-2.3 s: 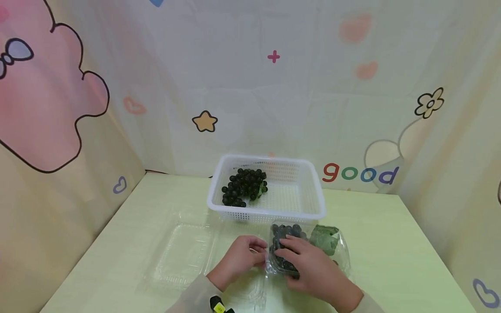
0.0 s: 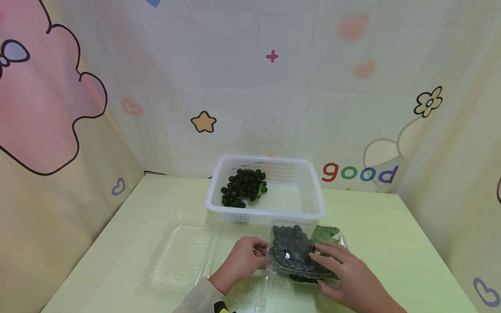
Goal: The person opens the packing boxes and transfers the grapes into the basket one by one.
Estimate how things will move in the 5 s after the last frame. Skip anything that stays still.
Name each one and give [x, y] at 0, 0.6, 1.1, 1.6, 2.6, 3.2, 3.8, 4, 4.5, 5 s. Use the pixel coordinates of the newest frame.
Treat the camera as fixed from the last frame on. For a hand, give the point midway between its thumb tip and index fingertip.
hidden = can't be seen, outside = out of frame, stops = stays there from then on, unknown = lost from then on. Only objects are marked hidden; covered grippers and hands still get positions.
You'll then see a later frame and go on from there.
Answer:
clear plastic clamshell box: [308, 252] [308, 252] [308, 254] [313, 254] [332, 250] [340, 242] [348, 241] [350, 241] [356, 241] [361, 240]
bunch of dark grapes with leaves: [301, 250] [301, 250] [303, 253] [308, 255] [326, 253] [335, 246] [343, 245] [345, 245] [352, 243] [356, 242]
left hand: [272, 248] [272, 248] [273, 251] [283, 257] [309, 261] [320, 252] [326, 248] [326, 248] [330, 242] [329, 238]
right hand: [312, 261] [330, 263] [334, 258] [328, 251] [339, 251] [347, 242] [357, 235] [359, 234] [363, 232] [365, 218]

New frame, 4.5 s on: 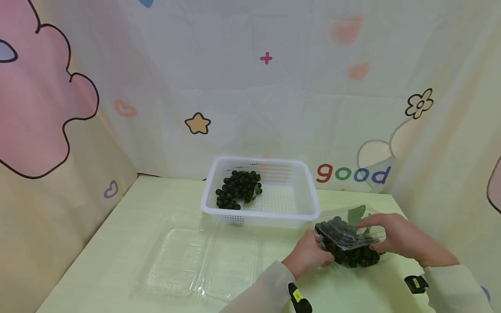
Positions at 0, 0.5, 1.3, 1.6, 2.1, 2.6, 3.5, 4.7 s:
clear plastic clamshell box: [351, 241] [355, 240] [354, 236] [351, 239] [348, 246] [344, 255] [343, 260] [343, 262]
bunch of dark grapes with leaves: [346, 243] [350, 242] [345, 250] [337, 256] [326, 259] [319, 262] stops
left hand: [325, 243] [324, 239] [307, 238] [299, 237] [289, 235] [284, 232] [282, 234] [289, 268]
right hand: [357, 233] [359, 218] [359, 189] [361, 188] [364, 200] [361, 218] [359, 227] [337, 244]

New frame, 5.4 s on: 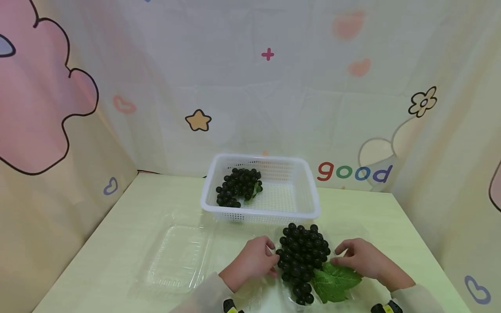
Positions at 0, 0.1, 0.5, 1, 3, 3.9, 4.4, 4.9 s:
clear plastic clamshell box: [328, 263] [326, 264] [322, 263] [318, 264] stops
bunch of dark grapes with leaves: [304, 260] [302, 259] [298, 257] [294, 256] [292, 258] stops
left hand: [279, 248] [277, 245] [272, 242] [269, 242] stops
right hand: [329, 251] [328, 252] [323, 251] [317, 236] [292, 244] unknown

